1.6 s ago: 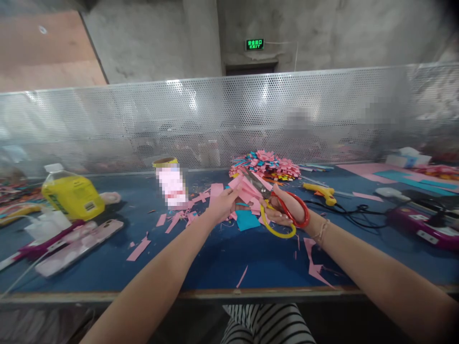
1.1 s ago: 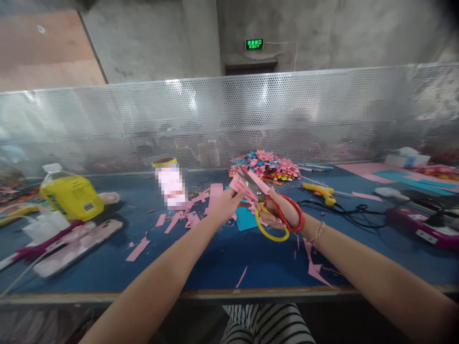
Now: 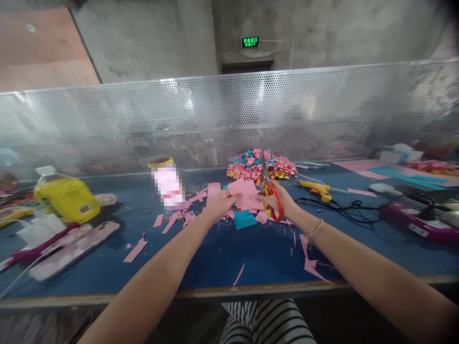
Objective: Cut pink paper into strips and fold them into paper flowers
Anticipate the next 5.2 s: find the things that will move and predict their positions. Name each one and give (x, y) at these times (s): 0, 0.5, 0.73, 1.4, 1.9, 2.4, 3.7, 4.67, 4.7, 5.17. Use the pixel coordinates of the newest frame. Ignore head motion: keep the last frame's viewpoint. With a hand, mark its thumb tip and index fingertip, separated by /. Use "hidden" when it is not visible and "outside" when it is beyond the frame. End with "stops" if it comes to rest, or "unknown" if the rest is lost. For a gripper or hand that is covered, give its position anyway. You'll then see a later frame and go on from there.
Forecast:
scissors with red and yellow handles: (268, 185) (268, 186) (267, 187) (273, 183) (277, 182) (277, 184) (269, 184) (263, 190) stops
wide pink paper strip: (245, 194) (247, 196) (247, 196) (250, 201) (251, 200) (250, 201) (249, 203) (245, 204) stops
left hand: (245, 196)/(246, 197) (247, 198)/(249, 198) (246, 200)/(247, 203) (248, 198)/(248, 206) (250, 200)/(251, 205) (253, 201)/(252, 208) (250, 200)/(252, 204) (246, 200)/(247, 200) (246, 200)/(246, 201) (245, 201)/(243, 201)
right hand: (255, 199)/(263, 188) (254, 200)/(262, 190) (252, 201)/(262, 191) (257, 193)/(265, 185) (259, 190)/(268, 184) (259, 190)/(267, 184) (255, 196)/(262, 187) (254, 205)/(257, 194) stops

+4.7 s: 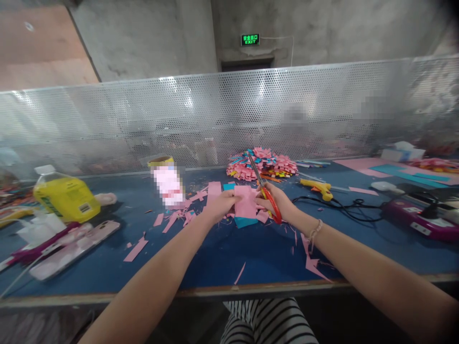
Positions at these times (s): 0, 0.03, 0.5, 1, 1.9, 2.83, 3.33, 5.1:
scissors with red and yellow handles: (264, 188) (264, 188) (264, 188) (257, 202) (271, 185) (280, 181) (256, 209) (276, 180)
left hand: (246, 198)/(247, 198) (246, 199)/(247, 199) (245, 199)/(243, 200) (241, 198)/(240, 195) (244, 200)/(244, 198) (241, 195)/(237, 199) unknown
right hand: (254, 203)/(258, 192) (254, 203)/(258, 192) (254, 202)/(258, 191) (254, 209)/(251, 200) (256, 197)/(264, 188) (260, 188)/(269, 181) (253, 226)/(249, 210) (258, 193)/(271, 181)

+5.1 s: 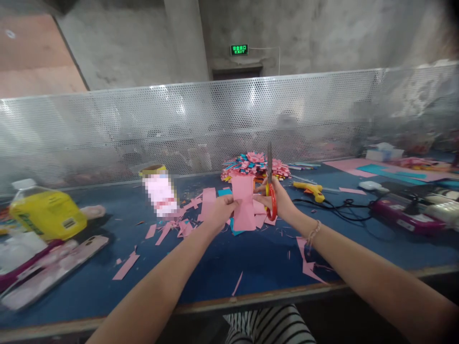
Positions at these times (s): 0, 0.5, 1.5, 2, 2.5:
scissors with red and yellow handles: (270, 184) (267, 189) (245, 209) (253, 201) (269, 185)
wide pink paper strip: (243, 203) (244, 203) (200, 194) (203, 194) (223, 195)
left hand: (243, 201)/(244, 203) (245, 202)/(242, 208) (198, 195)/(201, 196) (202, 195)/(205, 198) (221, 194)/(220, 200)
right hand: (253, 199)/(265, 186) (250, 200)/(259, 190) (245, 222)/(245, 212) (253, 209)/(251, 203) (253, 198)/(265, 188)

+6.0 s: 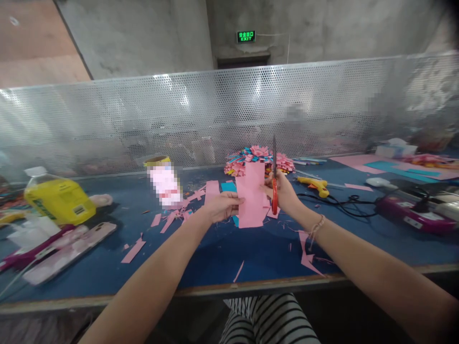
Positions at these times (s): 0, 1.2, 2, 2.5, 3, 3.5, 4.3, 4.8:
scissors with red and yellow handles: (275, 179) (270, 182) (265, 190) (249, 216) (254, 202) (268, 182) (262, 195) (276, 176)
right hand: (259, 188)/(270, 181) (254, 193)/(267, 182) (254, 200)/(262, 189) (257, 217)/(248, 219) (258, 207)/(252, 205) (254, 194)/(266, 182) (251, 208)/(255, 196) (259, 188)/(270, 180)

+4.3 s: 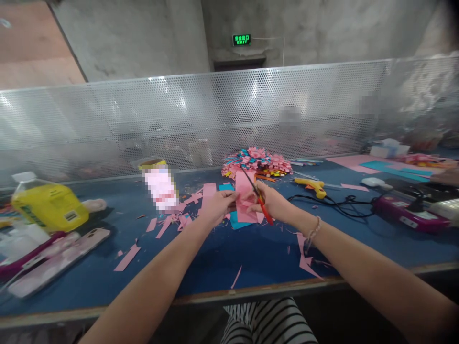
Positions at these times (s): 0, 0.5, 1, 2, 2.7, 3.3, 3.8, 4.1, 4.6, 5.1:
scissors with red and yellow handles: (259, 197) (273, 178) (268, 186) (265, 202) (271, 180) (270, 182) (270, 182) (267, 182) (273, 180) (288, 177)
wide pink paper strip: (246, 197) (249, 202) (253, 203) (251, 201) (246, 200) (244, 197) (247, 193) (244, 195) (249, 193) (232, 182)
left hand: (242, 194)/(239, 200) (244, 197)/(244, 202) (249, 201)/(248, 204) (246, 197)/(247, 203) (246, 202)/(246, 199) (244, 198)/(244, 197) (246, 196)/(246, 195) (241, 192)/(236, 193) (246, 200)/(246, 188) (231, 191)/(231, 179)
right hand: (248, 210)/(252, 198) (256, 190)/(267, 182) (264, 198)/(263, 189) (269, 199)/(260, 198) (254, 191)/(266, 181) (255, 193)/(263, 184) (254, 191)/(265, 183) (252, 194)/(263, 184) (255, 188)/(266, 181) (281, 187)/(281, 177)

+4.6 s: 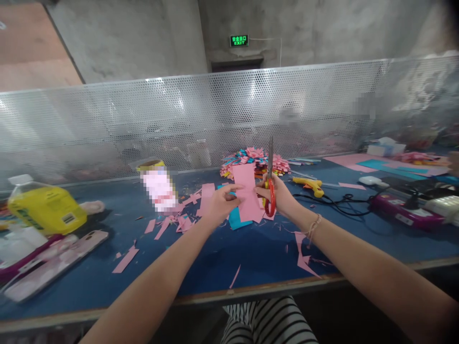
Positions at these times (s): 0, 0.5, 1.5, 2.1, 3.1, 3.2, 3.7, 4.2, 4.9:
scissors with red and yellow handles: (270, 181) (286, 177) (279, 198) stops
wide pink paper strip: (247, 193) (230, 183) (246, 194) (247, 195) (249, 198) stops
left hand: (244, 201)/(244, 189) (229, 191)/(229, 179) (241, 203)/(243, 188) (242, 204)/(244, 189) unknown
right hand: (253, 188)/(264, 181) (279, 187)/(279, 177) (278, 207)/(269, 202) (277, 208)/(269, 203) (279, 211)/(275, 206) (279, 211)/(274, 207) (276, 210)/(279, 207) (274, 212)/(274, 209) (275, 212)/(272, 206)

